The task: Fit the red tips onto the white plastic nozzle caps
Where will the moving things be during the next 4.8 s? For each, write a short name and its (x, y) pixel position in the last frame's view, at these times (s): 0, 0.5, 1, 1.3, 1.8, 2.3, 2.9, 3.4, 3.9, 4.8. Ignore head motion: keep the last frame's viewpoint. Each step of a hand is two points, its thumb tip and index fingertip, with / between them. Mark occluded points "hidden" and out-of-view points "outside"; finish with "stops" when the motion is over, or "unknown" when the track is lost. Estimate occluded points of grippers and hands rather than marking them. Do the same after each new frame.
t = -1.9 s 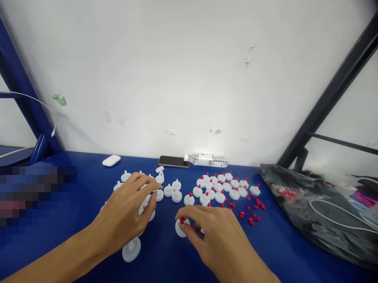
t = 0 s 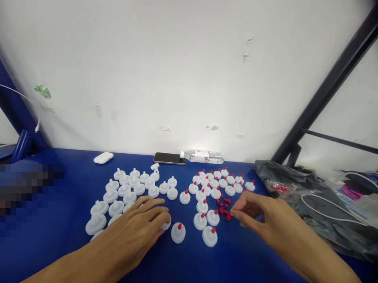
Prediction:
white nozzle cap: (165, 222) (162, 216) (165, 216) (164, 216) (163, 222) (243, 263) (234, 241) stops
small red tip: hidden hidden (166, 225) (188, 232) (220, 243) (249, 253) (239, 235) stops
left hand: (157, 222)/(171, 226) (165, 220)/(176, 209) (165, 222)/(176, 205) (172, 230)/(180, 206) (165, 228)/(173, 209) (157, 240)/(173, 249) (160, 230)/(168, 236) (164, 231)/(169, 229) (161, 230)/(163, 238) (160, 238)/(181, 220)
right hand: (235, 210)/(235, 217) (173, 229)/(167, 227) (169, 224)/(161, 227) (170, 223)/(160, 226) (171, 228)/(163, 229) (249, 255)/(245, 258) (249, 220)/(243, 216) (250, 218)/(248, 223) (238, 207)/(240, 215) (234, 197)/(227, 196)

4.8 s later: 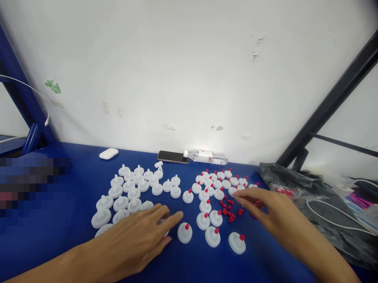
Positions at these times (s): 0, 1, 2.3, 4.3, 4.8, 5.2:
white nozzle cap with red tip: (185, 233) (185, 233) hidden hidden (192, 222) (192, 222)
white nozzle cap: hidden (169, 222) (168, 230) (254, 234) stops
white nozzle cap: (147, 207) (147, 207) (147, 207) (147, 207) (150, 206) (165, 209)
small red tip: hidden (174, 229) hidden (259, 228) stops
left hand: (163, 235)/(184, 218) (178, 230)/(184, 200) (168, 243)/(175, 218) unknown
right hand: (239, 198)/(231, 197) (176, 228)/(171, 232) (169, 244)/(163, 245) (255, 208)/(248, 208) (247, 216)/(243, 216) (245, 200)/(245, 207)

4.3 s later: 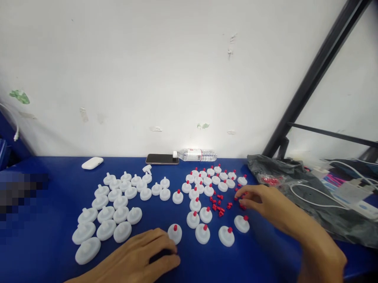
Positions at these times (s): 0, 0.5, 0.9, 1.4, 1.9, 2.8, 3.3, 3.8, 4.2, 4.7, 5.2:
white nozzle cap: (135, 215) (136, 213) (152, 214) (166, 225) (168, 247) (156, 237) (156, 233) (153, 241) (150, 260) (146, 262) (184, 215)
small red tip: hidden (230, 209) hidden hidden hidden hidden (150, 242) hidden hidden hidden (178, 212)
right hand: (241, 200)/(236, 202) (235, 209)/(231, 210) (231, 195)/(232, 201) (222, 188)/(217, 185) (184, 219)/(180, 222) (160, 245)/(155, 252) (161, 243)/(156, 247) (157, 256)/(152, 260) (158, 278)/outside (155, 275)/outside (194, 215)/(187, 211)

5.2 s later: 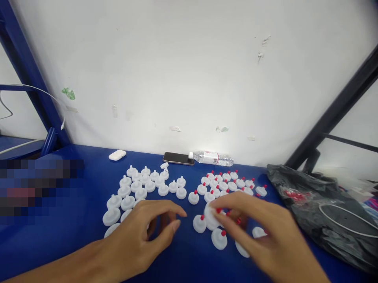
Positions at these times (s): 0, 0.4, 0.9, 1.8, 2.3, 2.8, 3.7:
white nozzle cap: (213, 215) (279, 220) (280, 223) stops
white nozzle cap: hidden hidden (157, 227) (170, 209) (177, 221) (174, 231) (178, 230)
small red tip: (219, 210) (284, 213) hidden hidden hidden (285, 217) (285, 217)
small red tip: hidden hidden hidden (261, 216) (228, 214) (187, 234) (185, 228)
left hand: (176, 221)/(186, 217) (170, 217)/(174, 224) (166, 212)/(176, 214) (163, 213)/(170, 207) (172, 225)/(188, 211) (177, 236)/(187, 229) (193, 242)/(194, 237)
right hand: (219, 217)/(212, 212) (278, 213)/(281, 219) (270, 216)/(266, 212) (266, 216)/(266, 220) (234, 214)/(230, 217) (187, 235)/(180, 239) (186, 228)/(175, 228)

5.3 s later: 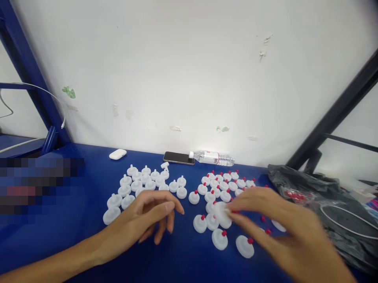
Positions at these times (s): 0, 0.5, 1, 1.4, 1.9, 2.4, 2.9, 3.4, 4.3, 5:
white nozzle cap: (222, 215) (284, 225) (276, 236) stops
white nozzle cap: (115, 232) (115, 232) (154, 235) (174, 218) (178, 218) (179, 217) (182, 217) (181, 223) (186, 219) (255, 204)
small red tip: (234, 211) (291, 219) (282, 230) stops
small red tip: hidden hidden hidden hidden hidden (220, 201) (188, 226) (189, 227) (189, 229) (260, 200)
right hand: (233, 216)/(230, 215) (285, 219)/(288, 224) (272, 209)/(274, 225) (267, 215)/(263, 219) (266, 215)/(263, 218) (217, 204)/(211, 202) (185, 228)/(179, 229) (181, 237)/(175, 237) (188, 229)/(181, 231) (256, 199)/(256, 205)

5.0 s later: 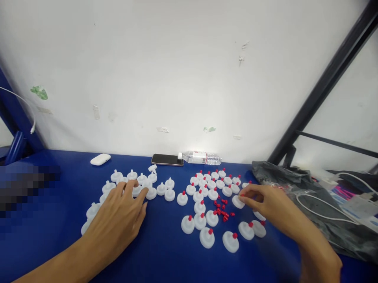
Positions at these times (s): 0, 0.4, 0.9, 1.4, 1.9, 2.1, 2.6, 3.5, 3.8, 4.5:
white nozzle cap: (238, 201) (236, 209) stops
white nozzle cap: (151, 193) (151, 193) (152, 193) (162, 216) (163, 221) (162, 218) (163, 225) (164, 227) (162, 231) (163, 231)
small red tip: (242, 197) (240, 203) stops
left hand: (143, 201)/(147, 194) (144, 205)/(150, 194) (149, 205)/(158, 187) (158, 223)/(168, 209) (159, 226)/(172, 210) (161, 224)/(170, 212) (166, 230)/(173, 217) (173, 237)/(183, 222) (172, 248)/(182, 234) (176, 247)/(187, 227)
right hand: (240, 196)/(241, 201) (239, 205)/(239, 210) (246, 195)/(241, 197) (245, 210)/(239, 210) (245, 198)/(245, 203) (231, 187)/(229, 189) (173, 224)/(165, 227) (169, 232)/(162, 240) (166, 241)/(159, 245) (168, 242)/(159, 246)

